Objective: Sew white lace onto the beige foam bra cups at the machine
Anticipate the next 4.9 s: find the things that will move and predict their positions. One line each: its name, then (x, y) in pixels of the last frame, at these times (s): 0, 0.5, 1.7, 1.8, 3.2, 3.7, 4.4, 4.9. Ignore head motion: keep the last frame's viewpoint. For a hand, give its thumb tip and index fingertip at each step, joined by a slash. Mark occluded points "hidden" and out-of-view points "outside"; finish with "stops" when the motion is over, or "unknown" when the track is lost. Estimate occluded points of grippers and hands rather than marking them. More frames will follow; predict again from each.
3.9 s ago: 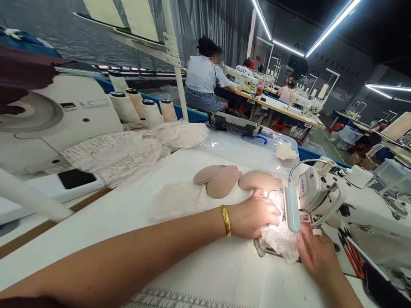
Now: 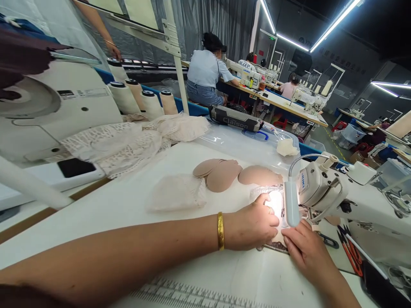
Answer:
lace-covered beige bra cup: (275, 205) (276, 195) (274, 195) (274, 195) (276, 192) stops
white lace piece: (177, 193) (177, 193) (177, 193) (177, 193) hidden (163, 197) (164, 277) (202, 299)
left hand: (269, 229)/(263, 235) (275, 214)/(271, 220) (273, 209)/(269, 217) (273, 209)/(269, 217) (273, 222)/(270, 224) (196, 206)/(201, 197) (168, 260)/(156, 256) (208, 272)/(202, 254)
right hand: (288, 238)/(281, 237) (292, 230)/(287, 224) (283, 224)/(286, 230) (282, 224)/(285, 229) (304, 229)/(304, 228) unknown

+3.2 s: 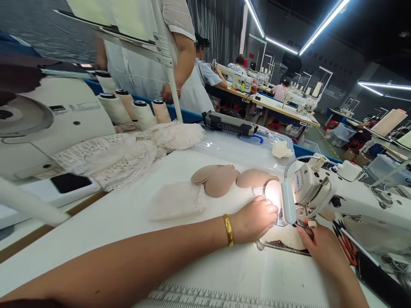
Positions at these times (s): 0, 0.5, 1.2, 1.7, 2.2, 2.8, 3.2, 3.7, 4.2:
white lace piece: hidden (170, 204) (188, 266) (219, 284) (217, 263) (230, 271) (228, 275) (236, 257) (245, 242)
beige foam bra cup: (221, 181) (221, 181) (221, 181) (221, 181) (221, 181) (213, 175) (240, 239) (252, 235) (255, 233)
left hand: (272, 223)/(270, 225) (198, 212)/(202, 203) (180, 261)/(166, 260) (216, 270)/(208, 256) (225, 234)/(219, 225) (199, 163)/(207, 163) (229, 229)/(230, 230) (245, 236)/(239, 227) (240, 240)/(248, 246)

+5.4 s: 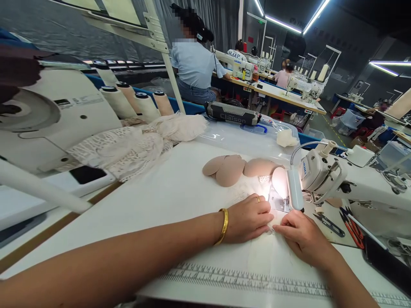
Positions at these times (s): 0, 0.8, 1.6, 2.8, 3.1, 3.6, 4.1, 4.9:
white lace piece: (265, 235) (276, 217) (277, 216) (250, 232) (257, 243) (259, 251) (261, 252) (262, 253)
beige foam bra cup: hidden hidden hidden (249, 247) (259, 263) (261, 270) (264, 267) (266, 265)
left hand: (268, 228)/(268, 224) (279, 214)/(279, 212) (281, 210)/(280, 210) (242, 232)/(247, 225) (259, 258)/(266, 231) (259, 225)/(263, 222) (260, 226)/(267, 226) (265, 225)/(273, 229)
right hand: (288, 230)/(273, 232) (293, 215)/(286, 216) (294, 215)/(289, 220) (268, 241)/(274, 221) (267, 254)/(290, 214) (274, 265)/(299, 220) (277, 255)/(293, 215) (279, 249)/(292, 215)

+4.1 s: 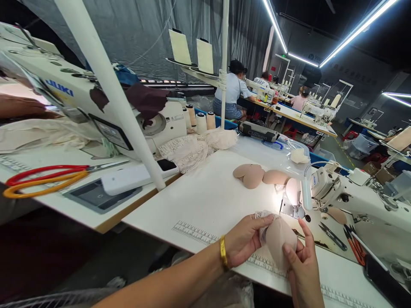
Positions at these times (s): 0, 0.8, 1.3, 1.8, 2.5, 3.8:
white lace piece: (275, 240) (276, 241) (280, 261) (288, 238) (289, 234) (292, 218)
beige foam bra cup: (281, 242) (281, 242) (293, 250) (296, 223) (296, 221) (294, 216)
left hand: (278, 215)/(281, 220) (281, 216)/(286, 223) (277, 266)/(277, 270) (278, 228)/(277, 230) (280, 226)/(279, 228) (284, 210)/(281, 216)
right hand: (288, 242)/(301, 220) (289, 239)/(300, 220) (295, 241)/(294, 230) (306, 226)/(293, 225) (308, 224)/(293, 216) (307, 226)/(297, 225)

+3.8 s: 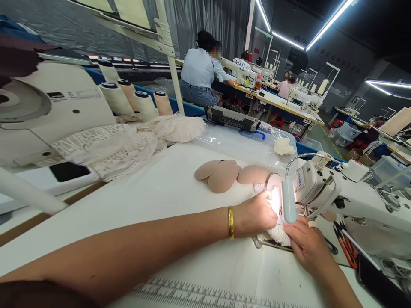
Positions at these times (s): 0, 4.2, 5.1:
white lace piece: (276, 226) (271, 215) (271, 206)
beige foam bra cup: (279, 222) (273, 218) (274, 211)

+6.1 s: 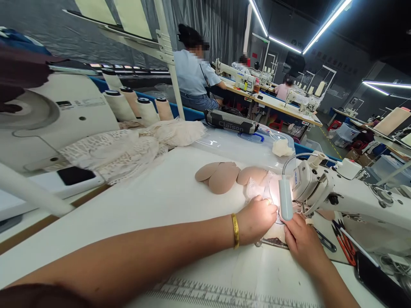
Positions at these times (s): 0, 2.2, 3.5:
white lace piece: (263, 193) hidden (245, 244)
beige foam bra cup: (269, 199) hidden (247, 235)
black thread snips: (326, 241) (341, 239) (334, 254)
right hand: (288, 228)/(279, 222) (321, 237)/(317, 238) (275, 250)/(273, 238)

